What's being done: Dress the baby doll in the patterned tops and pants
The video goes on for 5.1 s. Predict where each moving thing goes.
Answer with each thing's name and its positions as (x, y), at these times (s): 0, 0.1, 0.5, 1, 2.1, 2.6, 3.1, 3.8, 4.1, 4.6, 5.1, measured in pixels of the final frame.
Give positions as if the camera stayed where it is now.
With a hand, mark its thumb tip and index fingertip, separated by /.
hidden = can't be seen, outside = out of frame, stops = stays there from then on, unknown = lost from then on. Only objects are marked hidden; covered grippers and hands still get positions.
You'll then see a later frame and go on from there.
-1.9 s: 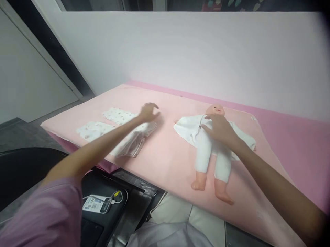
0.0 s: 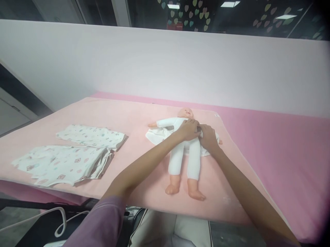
baby doll with white cloth body: (186, 133) (187, 133) (182, 132) (178, 131) (242, 138) (290, 152) stops
white baby top with small green print: (204, 144) (206, 145) (203, 145) (197, 143) (184, 140) (184, 140) (184, 140) (185, 139) (183, 139) (183, 140) (188, 131)
left hand: (198, 132)/(198, 127) (199, 134)/(200, 128) (197, 130)/(196, 123) (190, 123)/(189, 117) (213, 131)/(205, 128) (260, 140)/(251, 136) (198, 139)/(196, 134) (157, 130)/(157, 130) (175, 144)/(178, 141) (174, 126)/(170, 125) (182, 113)/(176, 114)
right hand: (199, 133)/(197, 127) (200, 135)/(198, 129) (206, 135)/(204, 129) (207, 136)/(206, 131) (260, 130)/(264, 131) unknown

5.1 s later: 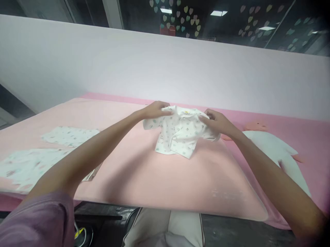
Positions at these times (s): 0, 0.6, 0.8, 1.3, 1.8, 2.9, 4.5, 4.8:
white baby top with small green print: (179, 130) (194, 150) (191, 156) (190, 157) (194, 150) (84, 138) stops
white baby top with pink print: (44, 166) (44, 166) (44, 166) (44, 166) (44, 166) (61, 171) outside outside
left hand: (174, 114)/(168, 115) (209, 113)/(193, 122) (233, 116)/(208, 128) (223, 148)/(211, 138) (173, 181)/(177, 153) (52, 167)/(35, 171) outside (176, 234)/(163, 209)
right hand: (199, 117)/(206, 121) (211, 113)/(219, 128) (207, 129)/(206, 130) (210, 157)/(213, 120) (202, 142)/(196, 129) (119, 241)/(109, 239) outside (219, 246)/(208, 232)

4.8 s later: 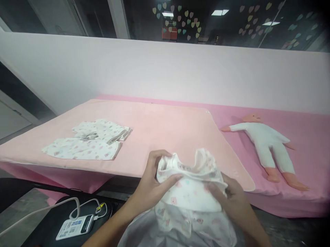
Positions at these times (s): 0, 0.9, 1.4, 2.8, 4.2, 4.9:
white baby top with pink print: (192, 192) (185, 140) (184, 138) (183, 133) (182, 129) (183, 133)
left hand: (178, 174)/(169, 159) (189, 136)/(182, 130) (185, 127)/(183, 126) (153, 117)/(150, 117) (171, 141)/(168, 137) (184, 129)/(182, 128)
right hand: (205, 185)/(200, 183) (189, 130)/(193, 130) (182, 120)/(183, 121) (220, 129)/(222, 128) (194, 140)/(194, 138) (184, 146)/(188, 147)

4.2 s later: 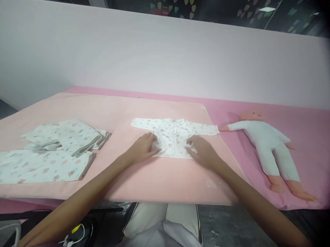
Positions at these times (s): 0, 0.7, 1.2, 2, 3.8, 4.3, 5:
baby doll with white cloth body: (263, 136) (263, 136) (263, 136) (263, 136) (263, 136) (264, 136) (194, 122)
white baby top with pink print: (174, 137) (175, 141) (181, 140) (177, 138) stops
left hand: (161, 149)/(157, 143) (177, 132)/(174, 130) (192, 118)/(189, 121) (190, 129)/(189, 122) (190, 128)/(191, 124) (236, 131)/(230, 126) (167, 115)/(164, 115)
right hand: (188, 147)/(188, 144) (177, 153)/(182, 154) (211, 144)/(215, 149) (195, 159)/(188, 146) unknown

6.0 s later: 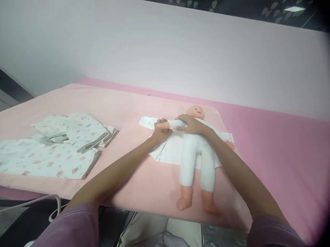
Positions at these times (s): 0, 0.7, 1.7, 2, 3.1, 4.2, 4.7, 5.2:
baby doll with white cloth body: (196, 137) (197, 137) (192, 140) (186, 133) (186, 132) (188, 135) (188, 128) (188, 128)
white baby top with pink print: (173, 146) hidden (168, 141) (164, 138) (206, 150) (202, 144) (164, 133) (166, 128)
right hand: (175, 128)/(174, 123) (174, 121)/(177, 121) (210, 140)/(203, 126) (199, 127)/(193, 118) (204, 135)/(206, 137) (196, 123)/(196, 127) unknown

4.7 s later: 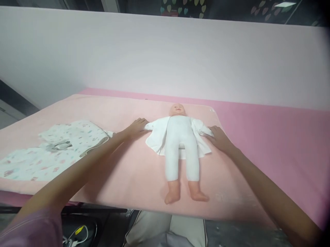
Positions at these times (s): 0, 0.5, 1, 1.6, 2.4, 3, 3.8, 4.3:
white baby top with pink print: (161, 134) (163, 129) (171, 132) (180, 133) (180, 129) (182, 127) (181, 133) (180, 132)
left hand: (151, 131)/(150, 127) (154, 131)/(148, 125) (175, 122)/(172, 123) (164, 123)/(164, 126) (173, 127)/(174, 120) (163, 144)/(163, 139) (173, 115)/(173, 118) (172, 114)/(173, 114)

